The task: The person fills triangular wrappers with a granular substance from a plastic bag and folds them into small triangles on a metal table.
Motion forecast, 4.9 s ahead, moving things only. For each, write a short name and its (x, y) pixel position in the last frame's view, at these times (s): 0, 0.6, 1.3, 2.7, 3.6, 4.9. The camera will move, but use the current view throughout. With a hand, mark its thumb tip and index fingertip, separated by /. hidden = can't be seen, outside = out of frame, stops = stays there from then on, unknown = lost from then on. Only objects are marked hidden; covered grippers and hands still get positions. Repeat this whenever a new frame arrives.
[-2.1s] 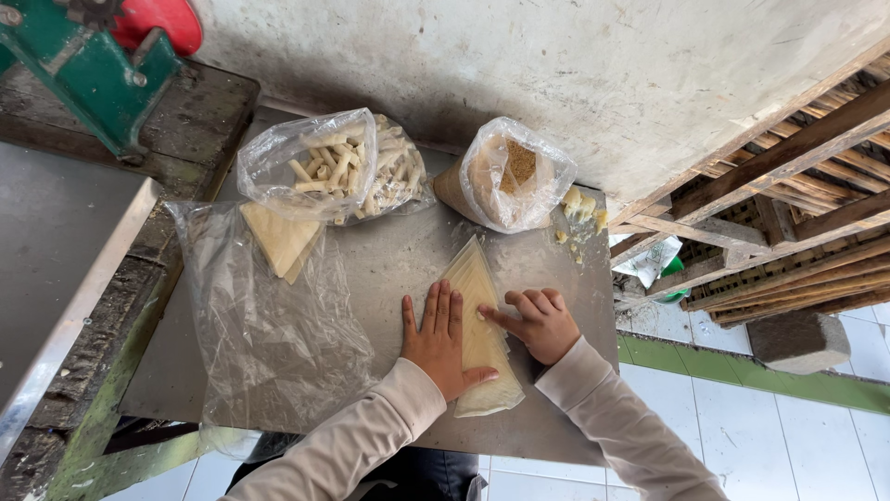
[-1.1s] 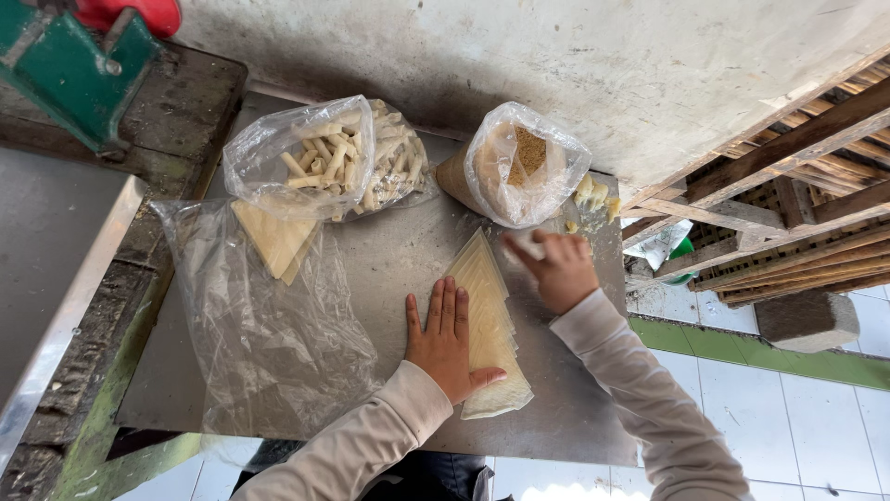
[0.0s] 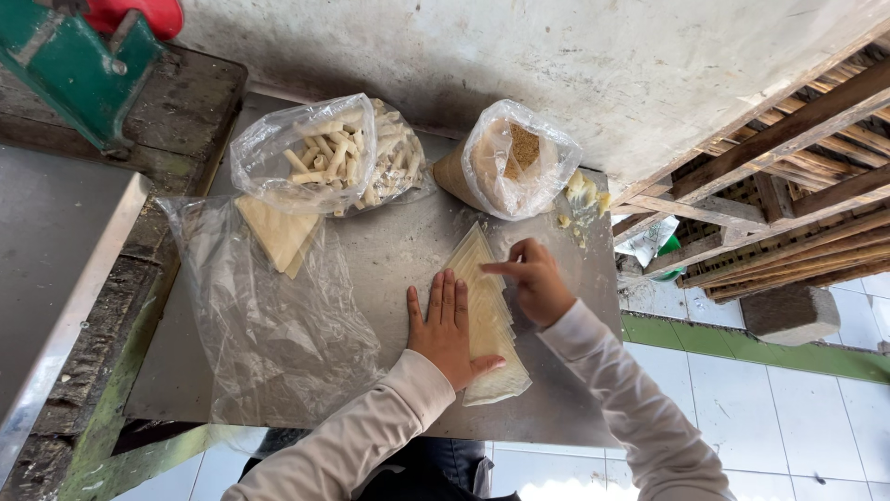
small clear plastic spoon: hidden hidden hidden hidden (544, 153) (562, 292)
left hand: (503, 361)/(458, 281) (499, 360)/(455, 279) (502, 359)/(455, 278) (500, 365)/(456, 281) (496, 362)/(458, 281) (467, 407)/(467, 371)
right hand: (521, 275)/(485, 272) (515, 280)/(470, 280) (501, 239)/(471, 218) (610, 269)/(600, 267) (557, 167)/(556, 160) (616, 320)/(607, 313)

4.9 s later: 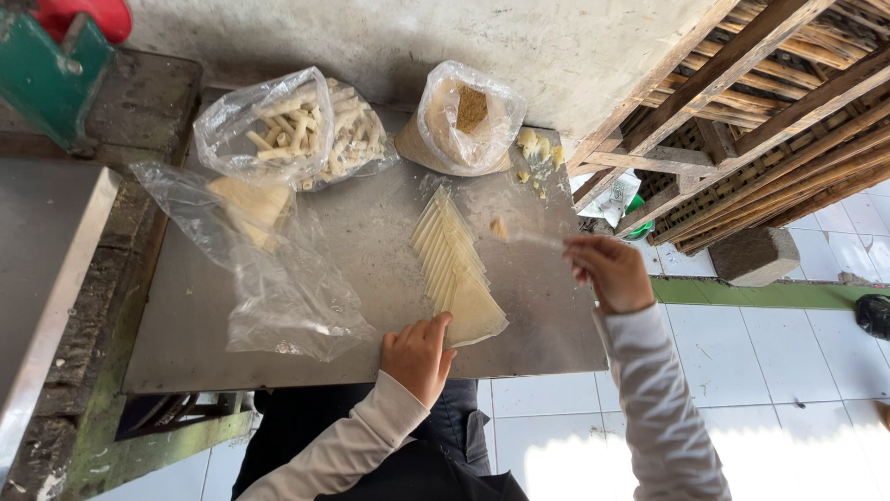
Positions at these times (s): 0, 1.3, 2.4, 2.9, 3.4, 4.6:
small clear plastic spoon: (528, 237) (515, 315) (512, 126) hidden hidden hidden
left hand: (454, 353)/(448, 318) (445, 348)/(451, 319) (452, 346)/(455, 314) (465, 342)/(476, 317) (474, 345)/(482, 321) (467, 323)/(474, 301)
right hand: (580, 253)/(572, 249) (554, 312)/(550, 309) (508, 134)/(530, 119) (507, 327)/(515, 318) (511, 326)/(516, 320) (480, 321)/(484, 313)

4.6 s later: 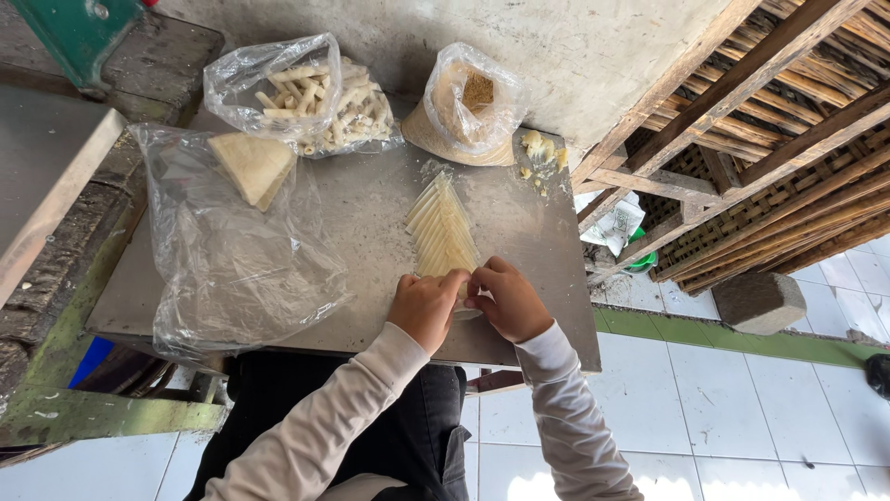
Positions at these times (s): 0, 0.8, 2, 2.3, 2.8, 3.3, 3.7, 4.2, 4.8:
triangular pastry wrapper: (466, 288) (459, 291) (457, 278) (458, 277) (455, 260) (422, 194) hidden hidden hidden
left hand: (454, 300)/(464, 277) (452, 299)/(451, 285) (448, 274)/(449, 259) (450, 275)/(449, 264) (444, 268)/(447, 246) (403, 194)/(393, 172) (309, 98)/(289, 63) (239, 105)/(224, 96) (280, 96)/(235, 69)
right hand: (468, 301)/(473, 294) (467, 301)/(470, 290) (468, 276)/(471, 269) (466, 281)/(468, 268) (463, 232)/(471, 224) (478, 226)/(477, 222) (487, 221)/(487, 219) (499, 211)/(498, 210) (495, 211)/(494, 211)

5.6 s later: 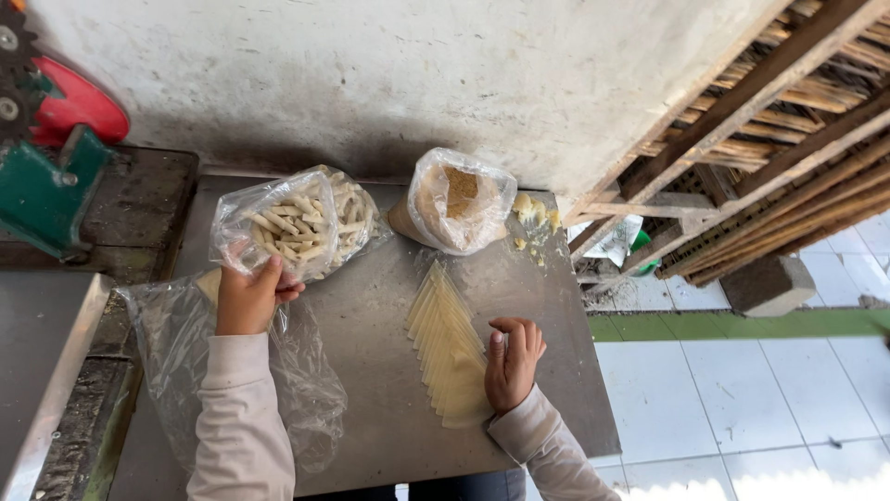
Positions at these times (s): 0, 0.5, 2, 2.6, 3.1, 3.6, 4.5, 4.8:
small clear plastic spoon: hidden hidden (471, 197) (488, 204) (504, 363) (494, 393) (504, 392) (539, 281)
left hand: (276, 257)/(255, 235) (254, 243)/(205, 215) (456, 419)/(455, 389) (451, 417)/(435, 377) (455, 419)/(438, 380) (455, 417)/(437, 379) (451, 412)/(442, 376) (458, 415)/(441, 377)
right hand: (498, 329)/(494, 322) (510, 326)/(506, 321) (485, 196)/(482, 193) (519, 208)/(513, 203) (545, 361)/(532, 360) (531, 393)/(519, 384) (547, 390)/(529, 388) (576, 301)/(577, 305)

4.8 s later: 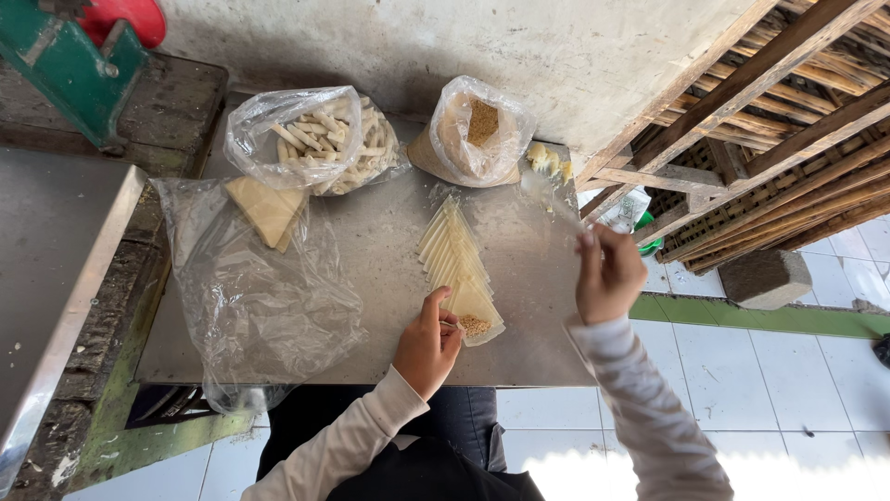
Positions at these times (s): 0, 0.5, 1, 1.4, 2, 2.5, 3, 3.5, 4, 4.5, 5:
triangular pastry wrapper: (476, 315) (481, 311) (488, 316) (489, 317) (478, 309) (470, 308) (471, 312) (473, 305) (473, 301) (464, 298) (459, 270)
left hand: (461, 331)/(449, 293) (470, 324)/(462, 286) (475, 325)/(479, 290) (479, 332)/(485, 297) (476, 329)/(481, 302) (468, 323)/(473, 297) (472, 318)/(466, 295) (474, 315)/(465, 301) (472, 308)/(463, 298) (467, 305)/(457, 278) (456, 331)/(437, 281)
right hand: (590, 234)/(591, 237) (502, 223)/(537, 195) (510, 334)/(517, 329) (504, 327)/(506, 325) (483, 338)/(481, 322) (478, 323)/(481, 317) (479, 318)/(485, 316) (479, 313)/(483, 309) (478, 306)/(483, 302) (472, 300)/(479, 293) (460, 247)/(467, 239)

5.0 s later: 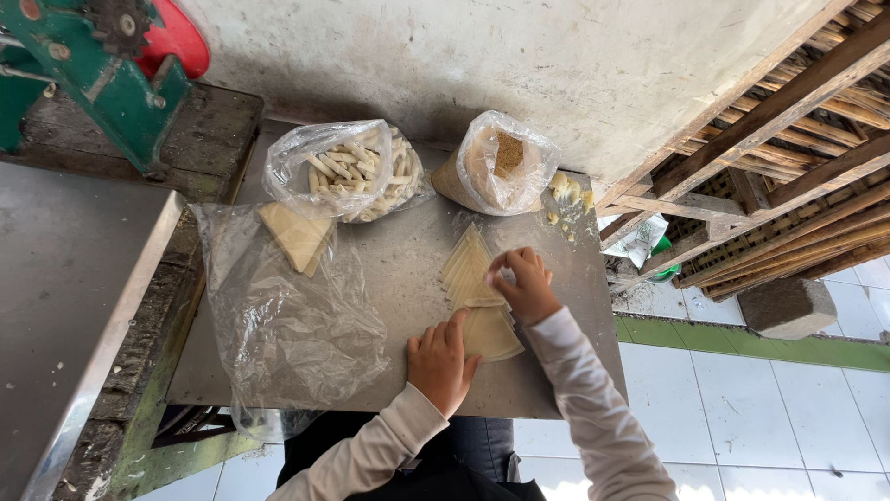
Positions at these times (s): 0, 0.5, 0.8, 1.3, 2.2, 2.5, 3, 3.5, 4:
small clear plastic spoon: hidden hidden hidden hidden (515, 136) (511, 144) (531, 155) (545, 172) (512, 328)
triangular pastry wrapper: (483, 299) (491, 270) (440, 209) hidden hidden hidden hidden hidden hidden
right hand: (483, 276)/(491, 268) (494, 272)/(493, 267) (458, 216)/(454, 208) (518, 140)/(531, 128) (527, 137)/(524, 132) (526, 143)/(519, 144) (560, 150)/(548, 149) (593, 178)/(578, 177) (550, 323)/(537, 320)

